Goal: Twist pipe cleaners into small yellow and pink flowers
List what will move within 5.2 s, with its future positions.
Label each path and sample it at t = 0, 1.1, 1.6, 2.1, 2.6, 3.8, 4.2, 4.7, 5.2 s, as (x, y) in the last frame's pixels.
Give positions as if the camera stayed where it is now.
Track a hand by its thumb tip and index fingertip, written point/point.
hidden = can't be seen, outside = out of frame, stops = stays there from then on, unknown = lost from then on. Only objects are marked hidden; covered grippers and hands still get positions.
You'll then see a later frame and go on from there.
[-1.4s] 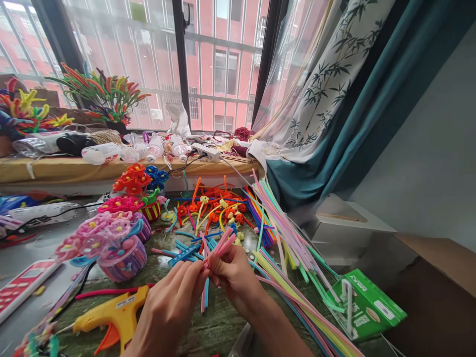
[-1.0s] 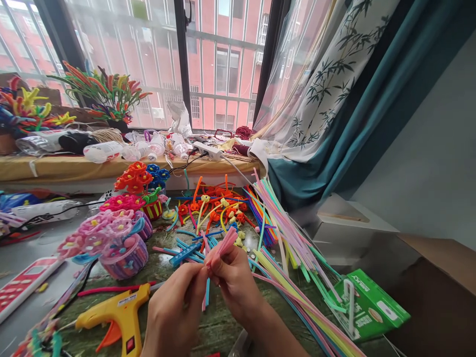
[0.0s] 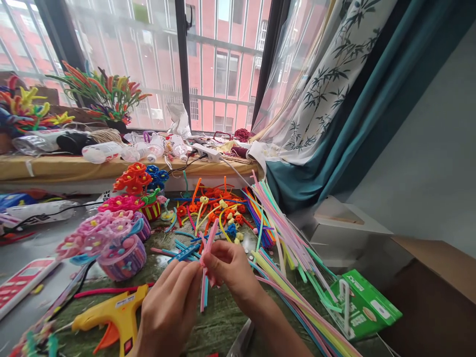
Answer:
bundle of pink pipe cleaners: (205, 258) (212, 271) (207, 257) (210, 260) (218, 264) (202, 259) (200, 257) (199, 256) (198, 260)
left hand: (201, 275)/(206, 274) (209, 269)/(208, 292) (197, 281)/(206, 266) (203, 274)/(211, 277) (210, 271)/(210, 285) (206, 255)/(206, 260) (197, 242)/(192, 250) (184, 244)/(182, 251) (185, 244)/(182, 256)
right hand: (204, 257)/(205, 263) (206, 263)/(214, 276) (199, 261)/(206, 266) (207, 261)/(210, 270) (208, 268)/(214, 278) (190, 277)/(196, 281) (197, 264)/(194, 281) (204, 258)/(191, 276) (199, 265)/(195, 282)

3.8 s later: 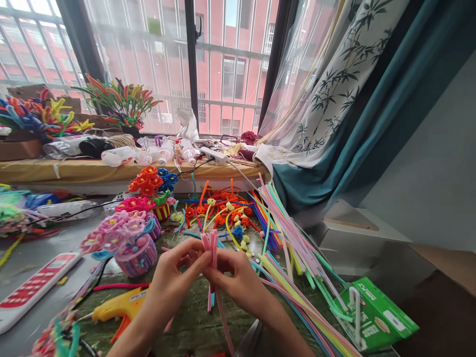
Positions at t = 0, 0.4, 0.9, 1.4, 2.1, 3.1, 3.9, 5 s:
left hand: (214, 255)/(214, 259) (206, 242)/(201, 249) (194, 243)/(192, 250) (194, 243)/(192, 255) (197, 254)/(196, 256) (208, 262)/(211, 261) (212, 261)/(211, 266) (201, 250)/(198, 255)
right hand: (200, 275)/(204, 279) (206, 263)/(203, 279) (212, 257)/(200, 273) (208, 264)/(204, 280) (207, 261)/(205, 276) (210, 265)/(207, 278) (214, 259)/(213, 261) (205, 268)/(214, 271)

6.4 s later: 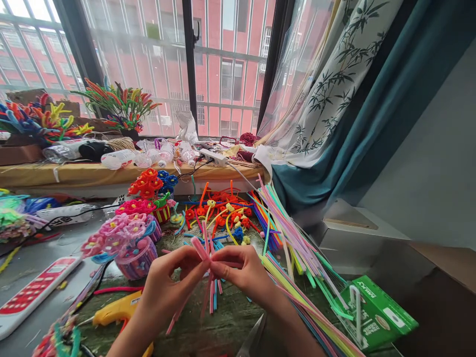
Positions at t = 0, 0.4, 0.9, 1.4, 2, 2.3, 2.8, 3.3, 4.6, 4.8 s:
bundle of pink pipe cleaners: (207, 261) (208, 260) (214, 261) (217, 260) (213, 268) (214, 266) (214, 269) (213, 273) (210, 254) (210, 252)
left hand: (211, 263)/(210, 266) (209, 264)/(206, 269) (209, 263)/(208, 267) (212, 261)/(211, 265) (213, 264)/(210, 270) (209, 269)/(211, 266) (200, 276)/(211, 274) (215, 281)/(210, 291) (212, 261)/(214, 260) (212, 258)/(212, 264)
right hand: (208, 272)/(208, 265) (211, 267)/(209, 265) (218, 256)/(219, 258) (225, 259)/(226, 260) (214, 274)/(208, 275) (215, 265)/(214, 273) (215, 268)/(214, 272) (213, 272)/(212, 274) (226, 243)/(212, 260) (216, 259)/(208, 261)

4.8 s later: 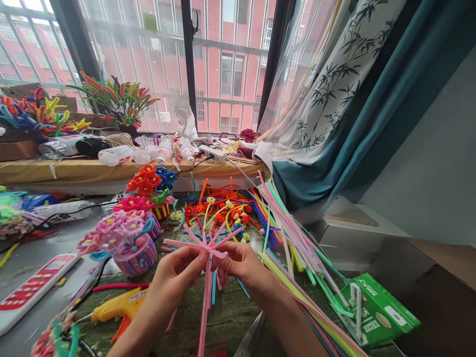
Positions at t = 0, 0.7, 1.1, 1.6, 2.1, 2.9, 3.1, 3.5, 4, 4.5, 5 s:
right hand: (215, 257)/(206, 259) (208, 259)/(211, 259) (209, 257)/(211, 254) (210, 254)/(209, 257) (211, 254)/(208, 256) (209, 260)/(211, 260) (209, 262)/(212, 261) (208, 264)/(211, 262) (210, 259)/(209, 256) (211, 260)/(208, 260) (215, 249)/(209, 257)

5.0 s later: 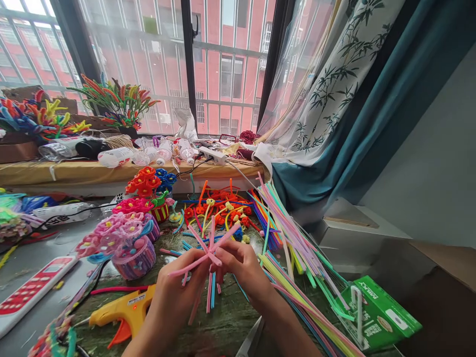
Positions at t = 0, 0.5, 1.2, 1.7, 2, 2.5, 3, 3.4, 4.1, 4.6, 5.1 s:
bundle of pink pipe cleaners: (210, 254) (218, 257) (217, 259) (214, 261) (213, 260) (213, 258) (212, 263) (215, 263) (214, 261) stops
left hand: (209, 264)/(214, 268) (214, 271)/(220, 267) (224, 282)/(219, 288) (218, 268)/(200, 285) (218, 269)/(200, 283) (212, 258)/(206, 268) (210, 264)/(211, 276) (206, 254)/(208, 262) (209, 264)/(207, 270) (209, 259)/(207, 259) (208, 267)/(209, 265)
right hand: (214, 252)/(208, 259) (218, 250)/(216, 258) (217, 257)/(218, 261) (216, 257)/(212, 261) (217, 258)/(214, 263) (210, 263)/(212, 259) (209, 273)/(210, 267) (210, 268)/(214, 265) (220, 261)/(212, 257) (225, 257)/(213, 247) (213, 261)/(211, 261)

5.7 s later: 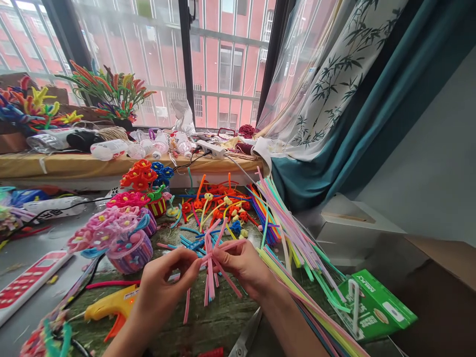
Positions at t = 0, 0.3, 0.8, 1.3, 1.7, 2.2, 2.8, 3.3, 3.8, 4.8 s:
bundle of pink pipe cleaners: (210, 256) (209, 257) (206, 253) (204, 254) (202, 255) (202, 261) (203, 260) (204, 259) (207, 265) (203, 261)
left hand: (203, 266)/(200, 272) (202, 264)/(198, 267) (206, 256)/(204, 265) (207, 257)/(200, 275) (203, 256)/(190, 279) (204, 256)/(191, 277) (204, 256)/(194, 274) (208, 260)/(203, 271) (198, 278)/(211, 276) (200, 265)/(199, 266)
right hand: (214, 253)/(210, 258) (210, 257)/(210, 256) (201, 260)/(207, 256) (203, 259)/(206, 260) (200, 263)/(202, 262) (201, 269)/(199, 266) (204, 269)/(204, 265) (202, 269)/(205, 265) (206, 273)/(207, 273) (207, 265)/(199, 262)

